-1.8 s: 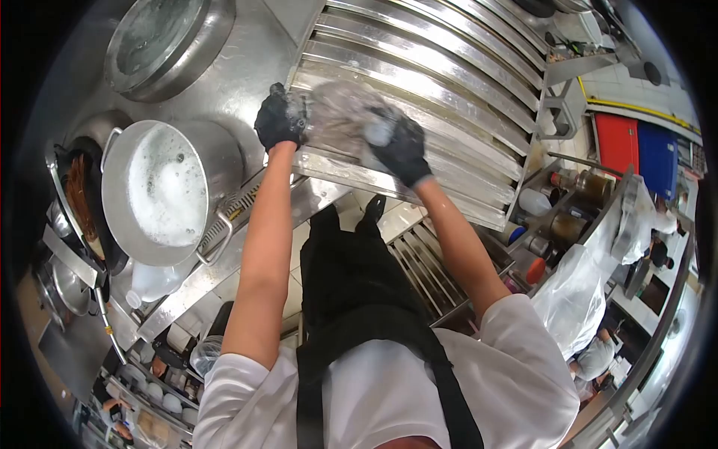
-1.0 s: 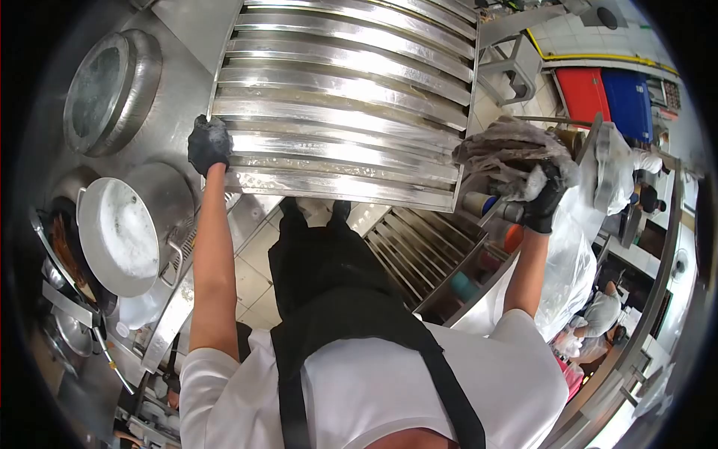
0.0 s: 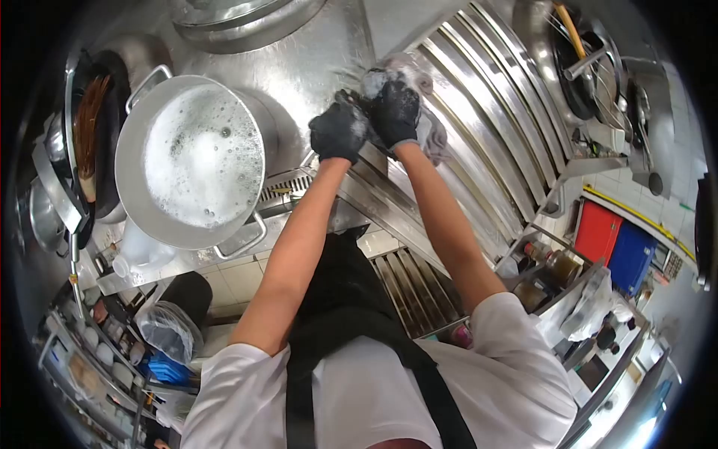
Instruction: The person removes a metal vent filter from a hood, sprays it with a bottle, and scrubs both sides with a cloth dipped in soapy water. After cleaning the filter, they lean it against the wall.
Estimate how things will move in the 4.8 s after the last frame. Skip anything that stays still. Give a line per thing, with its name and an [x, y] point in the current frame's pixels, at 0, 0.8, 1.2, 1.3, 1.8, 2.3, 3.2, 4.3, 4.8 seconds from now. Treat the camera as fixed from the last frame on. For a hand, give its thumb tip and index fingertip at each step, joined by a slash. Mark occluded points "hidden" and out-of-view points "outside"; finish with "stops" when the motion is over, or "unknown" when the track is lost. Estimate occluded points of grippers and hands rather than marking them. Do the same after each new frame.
slatted metal vent filter: [460, 140] [476, 170] [472, 168] [473, 168] [475, 166] [472, 152] [474, 156] [454, 139] [467, 159]
gray cloth with scouring pad: [409, 95] [531, 255] [518, 235] [507, 227] [481, 213] [403, 116] [585, 286] [449, 108] [470, 155]
left hand: [354, 102]/[344, 108] [384, 102]/[354, 115] [378, 101]/[351, 114] [380, 100]/[354, 112] [377, 100]/[353, 114] [347, 103]/[336, 102] [370, 93]/[344, 103] [362, 97]/[346, 97] [361, 92]/[345, 99]
right hand: [373, 106]/[383, 97] [536, 263]/[543, 254] [531, 237]/[535, 220] [521, 232]/[530, 211] [471, 232]/[476, 209] [373, 108]/[378, 84] [602, 298]/[611, 284] [442, 112]/[457, 74] [475, 166]/[478, 151]

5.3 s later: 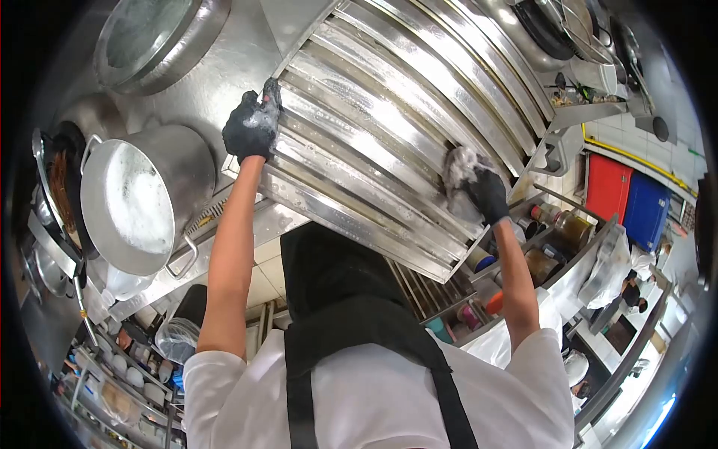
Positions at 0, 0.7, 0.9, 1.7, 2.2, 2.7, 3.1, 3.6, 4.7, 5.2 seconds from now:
slatted metal vent filter: [402, 126] [409, 123] [412, 134] [424, 139] [415, 139] [411, 128] [398, 109] [402, 115] [411, 102] [394, 110]
gray cloth with scouring pad: [463, 180] [317, 64] [421, 135] [496, 201] [508, 203] [501, 160] [367, 80] [443, 134] [396, 63] [490, 151]
left hand: [270, 93]/[257, 100] [265, 92]/[252, 102] [265, 91]/[256, 109] [259, 147]/[256, 166] [248, 144]/[250, 154] [280, 81]/[266, 98] [279, 81]/[268, 96] [277, 73]/[267, 94] [280, 118]/[244, 108] [257, 128]/[244, 145]
right hand: [464, 183]/[473, 175] [322, 67]/[330, 59] [428, 136]/[436, 130] [504, 203]/[515, 182] [525, 196]/[524, 185] [522, 162]/[530, 145] [376, 83]/[379, 57] [458, 140]/[457, 124] [426, 55]/[431, 41] [531, 142]/[521, 127]

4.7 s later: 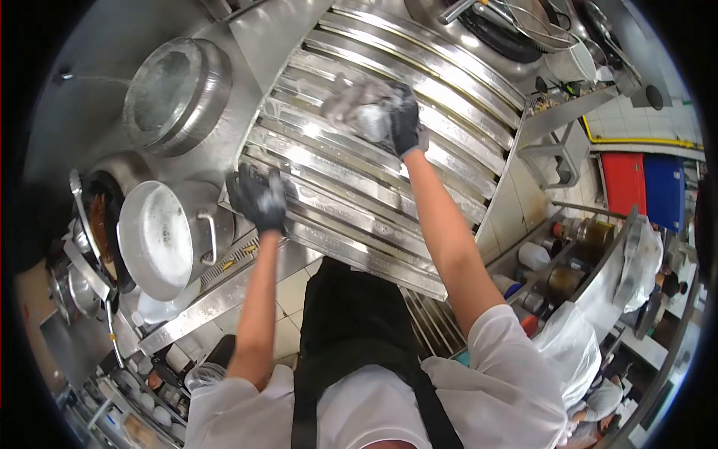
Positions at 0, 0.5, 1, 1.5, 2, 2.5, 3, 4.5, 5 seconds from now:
slatted metal vent filter: [381, 140] [378, 152] [375, 151] [366, 145] [373, 152] [381, 165] [372, 161] [361, 138] [353, 125]
gray cloth with scouring pad: [365, 110] [464, 168] [445, 198] [339, 63] [396, 156] [504, 220] [459, 186] [378, 62] [394, 84]
left hand: [276, 171]/[246, 164] [262, 182]/[256, 198] [232, 122]/[226, 131] [251, 136]/[222, 134] [276, 177]/[241, 185] [276, 180]/[244, 186] [276, 177]/[250, 194] [269, 167]/[243, 181] [267, 164]/[243, 177]
right hand: [388, 96]/[389, 82] [500, 148]/[487, 137] [456, 212]/[464, 182] [326, 75]/[343, 58] [395, 173]/[401, 138] [524, 220]/[514, 206] [460, 188]/[470, 168] [369, 59]/[382, 48] [398, 91]/[398, 59]

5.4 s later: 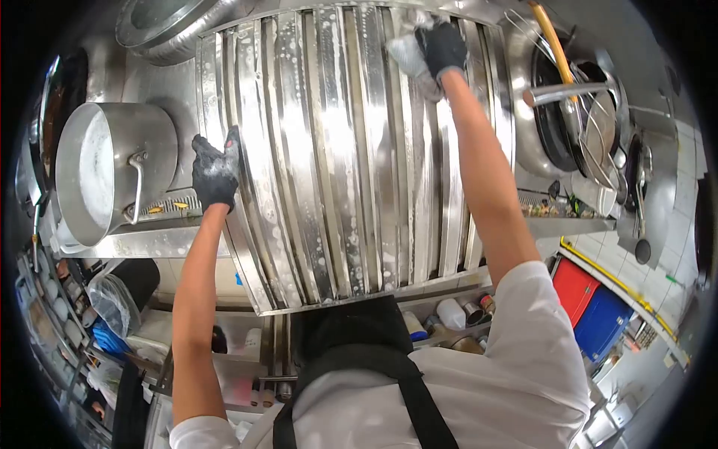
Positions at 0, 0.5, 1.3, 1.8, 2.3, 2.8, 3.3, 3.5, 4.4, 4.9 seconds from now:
slatted metal vent filter: [353, 152] [364, 178] [370, 162] [361, 143] [361, 144] [355, 154] [356, 154] [350, 152] [364, 166] [368, 166]
gray cloth with scouring pad: [417, 51] [437, 255] [476, 252] [464, 51] [470, 95] [466, 107] [463, 187] [460, 74] [531, 273] [581, 308]
left hand: [234, 136]/[202, 141] [235, 139]/[205, 146] [236, 137]/[208, 137] [227, 149]/[199, 138] [231, 136]/[201, 135] [220, 144]/[217, 126] [226, 144]/[216, 125] [229, 141]/[208, 126] [238, 122]/[203, 127] [238, 120]/[203, 126]
right hand: [416, 30]/[430, 32] [453, 247]/[459, 231] [455, 266]/[495, 250] [453, 53]/[467, 36] [453, 104]/[486, 79] [451, 102]/[470, 91] [455, 187]/[475, 171] [450, 74]/[472, 65] [555, 280]/[562, 264] [600, 327]/[617, 321]

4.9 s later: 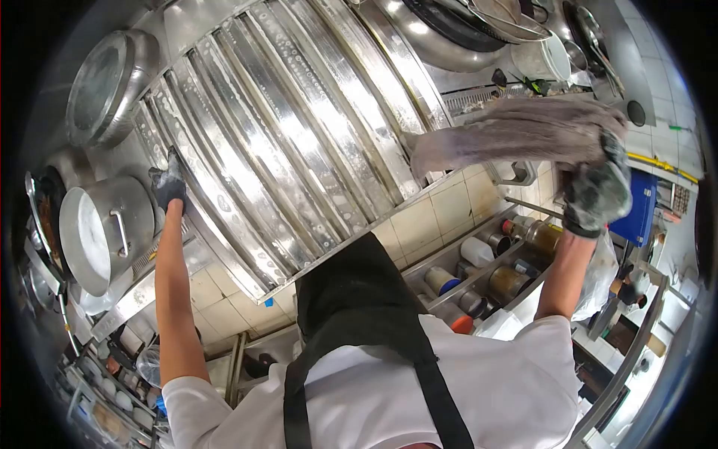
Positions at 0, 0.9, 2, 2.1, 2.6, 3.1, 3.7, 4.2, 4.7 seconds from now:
slatted metal vent filter: [294, 137] [293, 138] [283, 124] [281, 123] [279, 121] [278, 118] [275, 118] [287, 131] [275, 117]
gray cloth with scouring pad: [544, 140] [481, 152] [370, 39] [351, 10] [373, 33] [371, 21] outside [450, 171] outside
left hand: [174, 151]/[156, 170] [180, 161]/[161, 166] [166, 177]/[163, 160] [167, 177]/[163, 161] [170, 156]/[150, 165] [167, 149]/[151, 165] stops
right hand: [583, 150]/[602, 134] [509, 158]/[528, 135] [369, 40]/[377, 25] [344, 10]/[357, 0] [378, 54]/[388, 30] [373, 35]/[381, 29] outside [447, 168]/[444, 145] outside

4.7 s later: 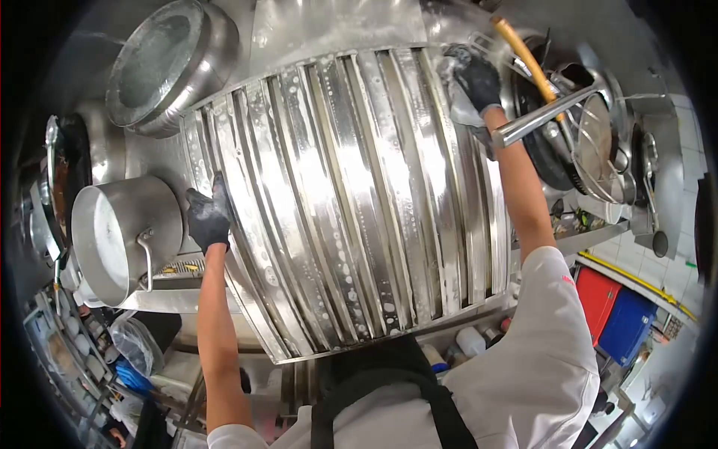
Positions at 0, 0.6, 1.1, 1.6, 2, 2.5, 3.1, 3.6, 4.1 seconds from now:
slatted metal vent filter: [348, 196] [353, 215] [349, 213] [355, 196] [336, 189] [330, 201] [317, 221] [340, 230] [330, 238]
gray cloth with scouring pad: [462, 84] [491, 300] [481, 290] [479, 164] [425, 33] [473, 101] [407, 283] [517, 407] hidden
left hand: [216, 185]/[189, 192] [221, 182]/[197, 186] [207, 180]/[200, 167] [218, 187]/[196, 187] [215, 185]/[195, 200] [217, 185]/[199, 199] [219, 197]/[185, 190] [231, 225]/[224, 223] [218, 223]/[236, 206]
right hand: [455, 76]/[459, 61] [496, 291]/[494, 273] [488, 304]/[510, 288] [475, 179]/[499, 166] [432, 36]/[435, 31] [487, 116]/[486, 108] [413, 339]/[424, 311] [526, 430]/[551, 430] unknown

